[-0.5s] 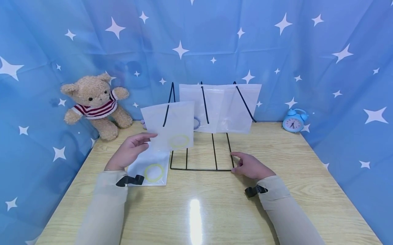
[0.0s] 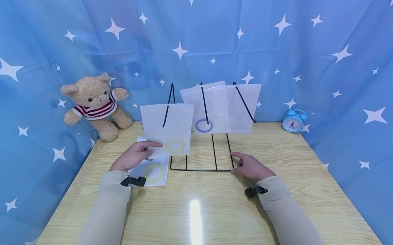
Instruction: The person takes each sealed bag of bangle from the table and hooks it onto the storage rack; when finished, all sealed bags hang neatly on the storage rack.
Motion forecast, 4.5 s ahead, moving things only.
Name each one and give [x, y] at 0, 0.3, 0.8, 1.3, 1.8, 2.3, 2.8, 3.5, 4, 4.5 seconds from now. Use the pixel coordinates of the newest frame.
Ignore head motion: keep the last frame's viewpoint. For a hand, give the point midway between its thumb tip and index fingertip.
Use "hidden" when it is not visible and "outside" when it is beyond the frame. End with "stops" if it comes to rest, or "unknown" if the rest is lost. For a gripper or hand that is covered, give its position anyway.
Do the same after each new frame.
white sealed bag with yellow bangle: [168, 129] [168, 128] [166, 120] [166, 114] [166, 112] [168, 111] [171, 109] stops
white sealed bag with yellow bangle: [153, 167] [153, 167] [153, 167] [153, 167] [153, 167] [153, 167] [153, 167] [153, 167] [153, 167] [150, 160]
left hand: [161, 149] [160, 144] [157, 139] [157, 135] [158, 135] [158, 136] [156, 135] [143, 137] [137, 153] [136, 161]

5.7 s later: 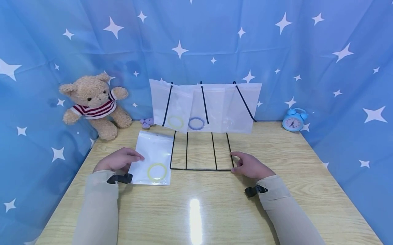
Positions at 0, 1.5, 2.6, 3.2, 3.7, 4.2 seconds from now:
white sealed bag with yellow bangle: [152, 158] [134, 120] [163, 133] [182, 143] [187, 145] [186, 142]
left hand: [145, 159] [123, 130] [145, 140] [161, 148] stops

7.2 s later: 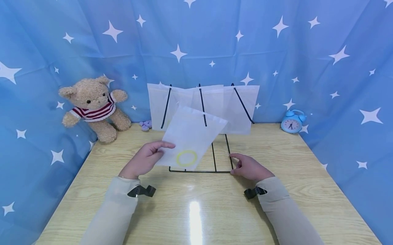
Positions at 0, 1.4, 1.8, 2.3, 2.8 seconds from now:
white sealed bag with yellow bangle: [189, 137] [197, 137] [197, 136] [194, 129] [191, 122]
left hand: [174, 149] [184, 160] [181, 156] [181, 150] [181, 146]

